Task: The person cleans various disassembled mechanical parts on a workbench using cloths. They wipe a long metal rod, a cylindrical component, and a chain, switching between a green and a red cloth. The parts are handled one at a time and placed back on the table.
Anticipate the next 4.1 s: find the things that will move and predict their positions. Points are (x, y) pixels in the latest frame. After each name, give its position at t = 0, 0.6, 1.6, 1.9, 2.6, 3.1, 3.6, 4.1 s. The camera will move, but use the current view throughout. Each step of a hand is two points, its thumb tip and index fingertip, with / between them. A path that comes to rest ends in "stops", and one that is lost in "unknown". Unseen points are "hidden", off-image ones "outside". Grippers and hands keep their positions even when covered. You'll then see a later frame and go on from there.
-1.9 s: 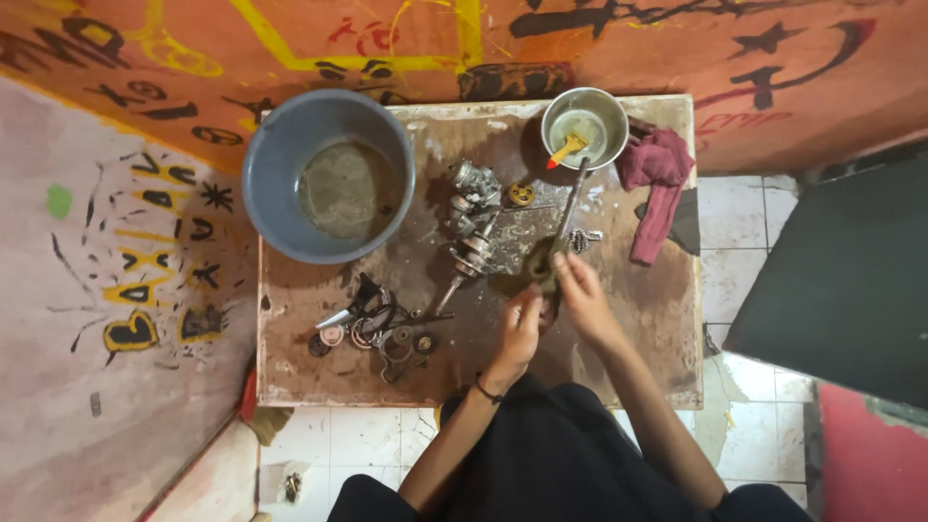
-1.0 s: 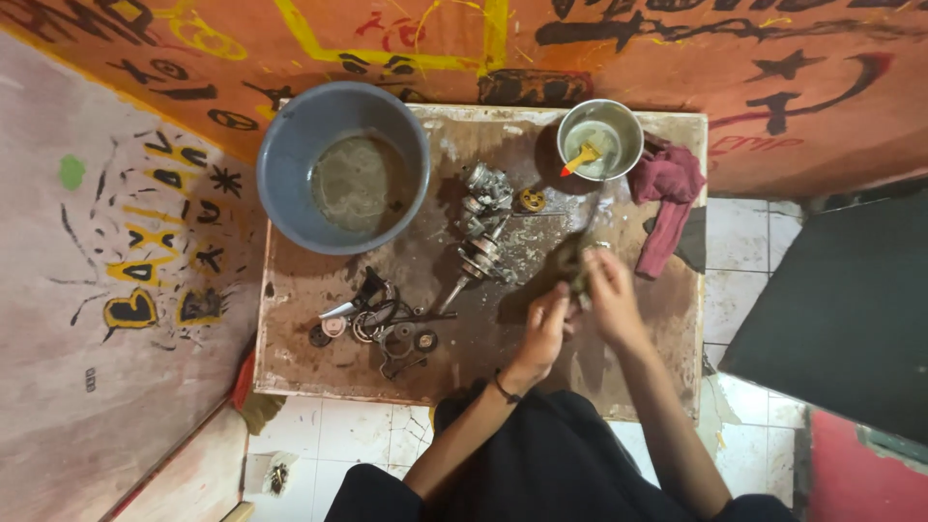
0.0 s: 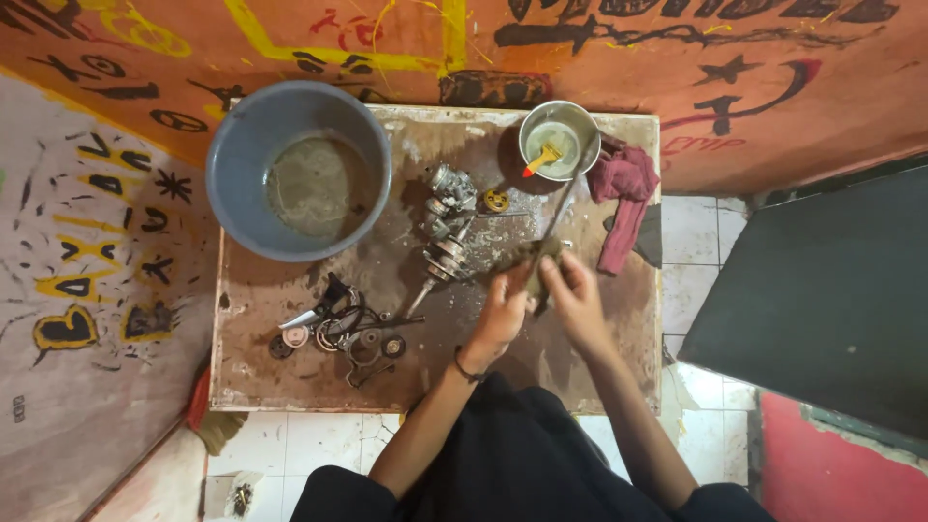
long metal rod with socket end: (554, 225) (561, 217) (561, 233) (563, 270) (558, 229) (445, 262) (509, 244) (613, 209)
olive green cloth: (539, 267) (542, 263) (544, 258) (543, 230) (529, 264) (545, 246) (522, 300) (572, 273)
left hand: (532, 272)/(540, 289) (526, 279)/(534, 290) (524, 288)/(528, 309) (532, 300)/(522, 330) (515, 285)/(518, 311) (476, 248)/(472, 260) (540, 241)/(512, 239) (505, 277)/(547, 276)
right hand: (553, 260)/(547, 259) (546, 256)/(535, 260) (554, 255)/(545, 261) (608, 215)/(589, 219) (545, 264)/(536, 262) (516, 288)/(524, 273) (531, 275)/(521, 275) (604, 237)/(592, 219)

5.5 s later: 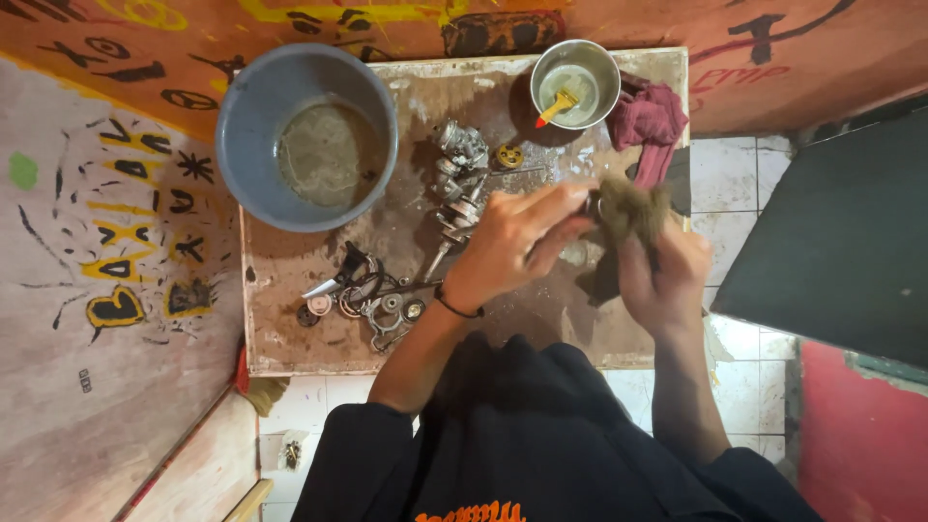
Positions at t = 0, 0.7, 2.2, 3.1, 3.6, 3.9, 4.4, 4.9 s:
long metal rod with socket end: (592, 206) (592, 229) (617, 261) (602, 244) (589, 219) (594, 211) (612, 210) (595, 204)
olive green cloth: (626, 220) (645, 252) (675, 284) (656, 267) (693, 249) (651, 252) (658, 254) (657, 275)
left hand: (590, 221)/(598, 186) (593, 248)/(592, 203) (613, 285)/(625, 238) (603, 262)/(609, 223) (598, 242)/(603, 207) (591, 218)/(599, 186) (606, 222)/(618, 189) (605, 223)/(618, 198)
right hand: (627, 225)/(621, 200) (632, 267)/(644, 246) (658, 273)/(675, 265) (659, 272)/(669, 289) (678, 254)/(681, 279) (640, 249)/(654, 269) (648, 250)/(660, 264) (647, 276)/(653, 281)

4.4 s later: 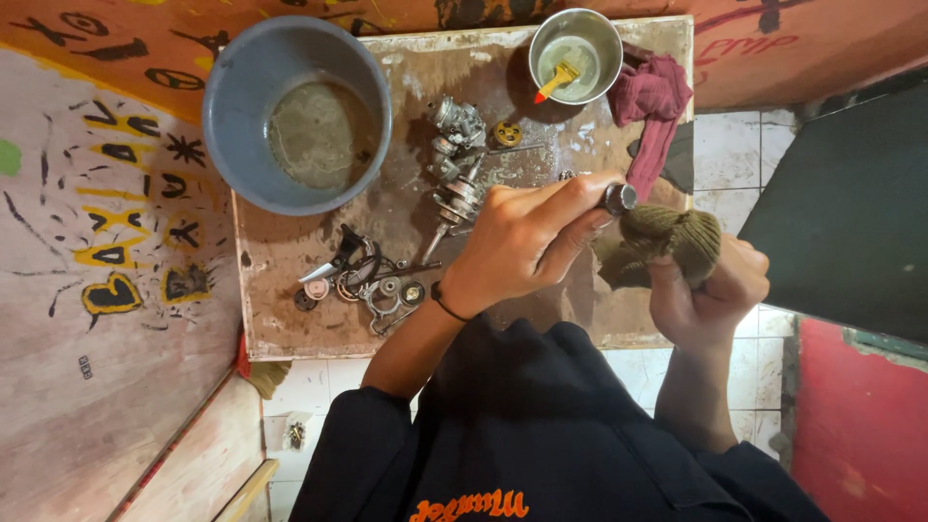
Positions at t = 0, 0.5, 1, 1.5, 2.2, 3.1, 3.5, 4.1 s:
long metal rod with socket end: (615, 200) (596, 193) (598, 192) (578, 194) (391, 237) (400, 245) (396, 257) (396, 257)
olive green cloth: (661, 244) (659, 265) (675, 241) (668, 178) (608, 260) (600, 179) (582, 180) (593, 194)
metal chain loop: (568, 175) (568, 175) (568, 175) (568, 175) (568, 175) (568, 175) (546, 149) (556, 166)
left hand: (608, 212)/(620, 177) (606, 213)/(620, 186) (597, 207)/(626, 193) (586, 211)/(599, 184) (396, 230)/(391, 228) (414, 264)/(387, 240) (429, 288)/(406, 261) (447, 254)/(446, 239)
right hand: (651, 239)/(662, 253) (649, 266)/(656, 272) (668, 239)/(661, 248) (660, 173)/(653, 154) (604, 251)/(600, 250) (594, 176)/(601, 163) (558, 188)/(574, 170) (581, 194)/(600, 200)

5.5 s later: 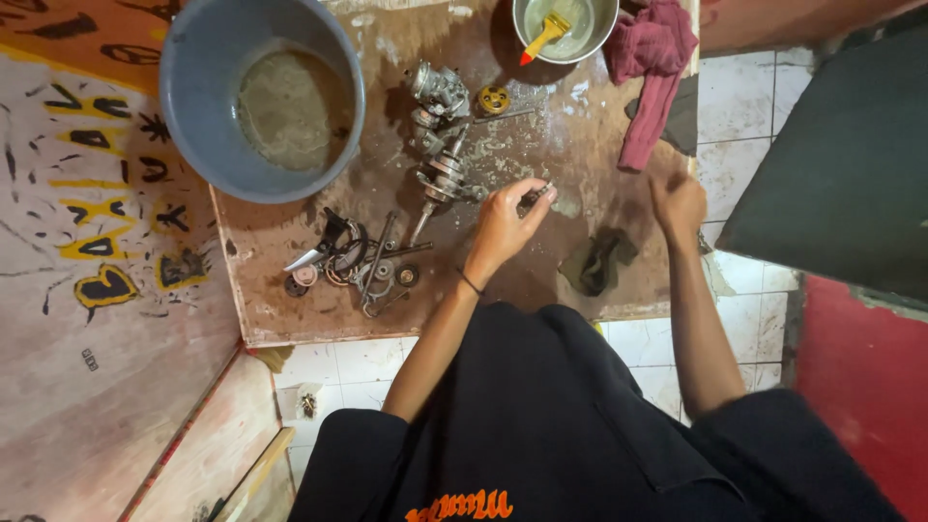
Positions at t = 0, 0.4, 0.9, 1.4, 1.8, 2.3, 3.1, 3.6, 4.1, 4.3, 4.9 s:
red cloth: (652, 58) (641, 66) (819, 91) (699, 137) (712, 123) (600, 211) (546, 199) (559, 164) (511, 146) (534, 153) (539, 130)
metal chain loop: (534, 196) (515, 190) (513, 155) (544, 160) (575, 164) (627, 171) (533, 227) (567, 244) (479, 184) (506, 164) (530, 150)
left hand: (551, 195)/(546, 185) (510, 198)/(530, 170) (539, 146)/(524, 138) (663, 176)/(690, 135) (671, 194)/(675, 161) (695, 123)/(628, 163) (496, 199)/(541, 191) (530, 205)/(568, 185) (448, 131)/(498, 106) (488, 143)/(531, 116) (499, 151)/(514, 116)
right hand: (650, 176)/(666, 185) (625, 150)/(630, 162) outside/(895, 117) (744, 211)/(743, 133) (690, 185)/(690, 126) (606, 229)/(591, 204) (605, 227)/(582, 244) (618, 172)/(602, 145) (584, 191)/(578, 144) (546, 189)/(561, 123) (528, 154)/(531, 132)

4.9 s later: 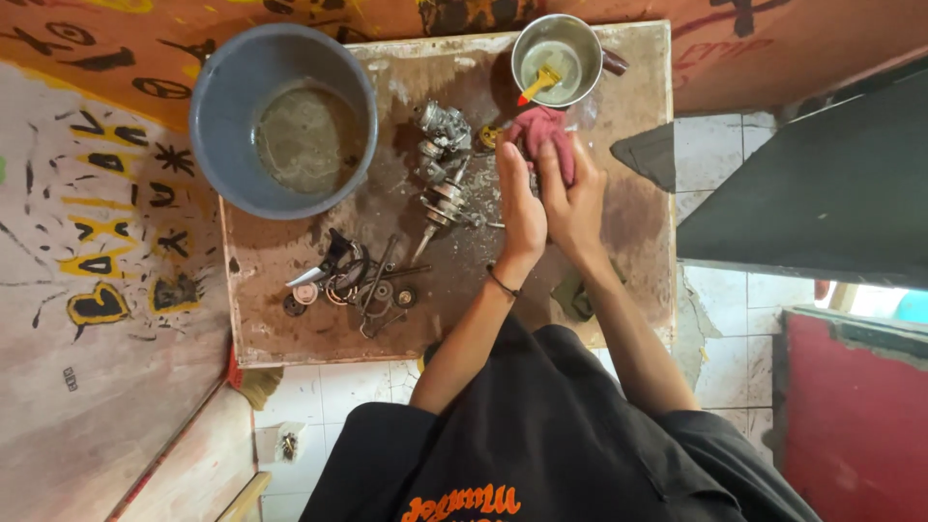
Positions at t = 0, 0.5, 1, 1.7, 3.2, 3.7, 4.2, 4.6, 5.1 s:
red cloth: (542, 141) (586, 163) (537, 174) (503, 204) (474, 259) (543, 228) (542, 274) (579, 250) (574, 198)
metal chain loop: (536, 153) (553, 143) hidden hidden (498, 263) (481, 227) (453, 169) (512, 192) (485, 216)
left hand: (507, 156)/(520, 129) (535, 147)/(541, 129) (523, 167)/(549, 149) (523, 185)/(528, 154) (438, 234)/(461, 247) (566, 232)/(566, 207) (397, 138)/(453, 88) (469, 147)/(535, 99) (430, 165)/(474, 150)
right hand: (535, 154)/(537, 137) (640, 133)/(608, 102) (577, 169)/(564, 125) (528, 219)/(530, 200) (607, 358)/(602, 373) (572, 250)/(556, 229) (566, 262)/(548, 249) (687, 188)/(667, 201) (548, 252)/(556, 209)

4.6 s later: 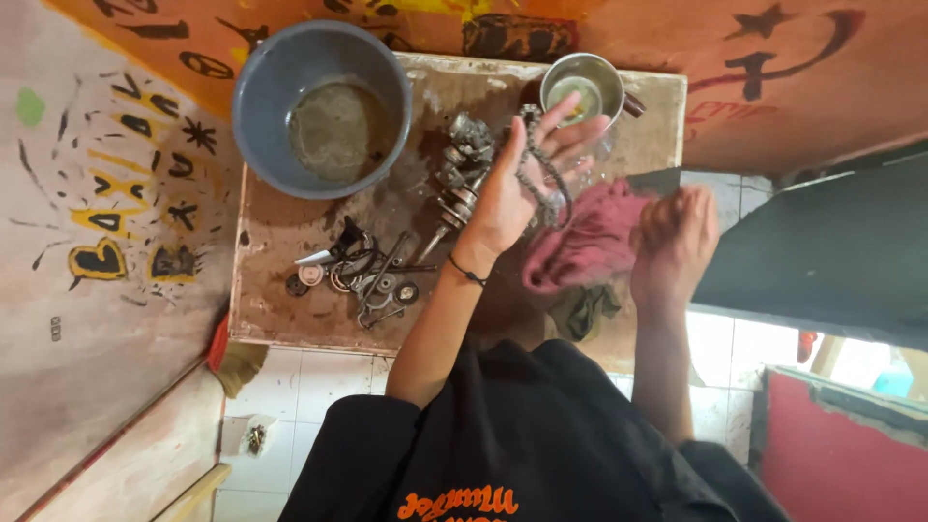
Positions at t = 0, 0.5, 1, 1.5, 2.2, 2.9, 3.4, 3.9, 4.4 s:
red cloth: (592, 239) (582, 214) (708, 214) (569, 162) (639, 180) (603, 213) (590, 154) (670, 180) (571, 169)
metal chain loop: (542, 167) (506, 199) (510, 189) (526, 160) (554, 106) (541, 96) (604, 78) (590, 95) (565, 76)
left hand: (513, 115)/(576, 86) (463, 142)/(506, 135) (490, 158)/(523, 142) (546, 125)/(594, 108) (553, 80)/(597, 62) (527, 29)/(594, 8) (592, 21)/(651, 23) (587, 14)/(648, 8) (553, 14)/(618, 15)
right hand: (700, 191)/(679, 202) (551, 261)/(564, 222) (746, 200)/(728, 175) (562, 186)/(579, 137) (648, 174)/(661, 137) (604, 213)/(609, 187) (593, 161)/(611, 111) (677, 168)/(695, 135) (581, 179)/(588, 138)

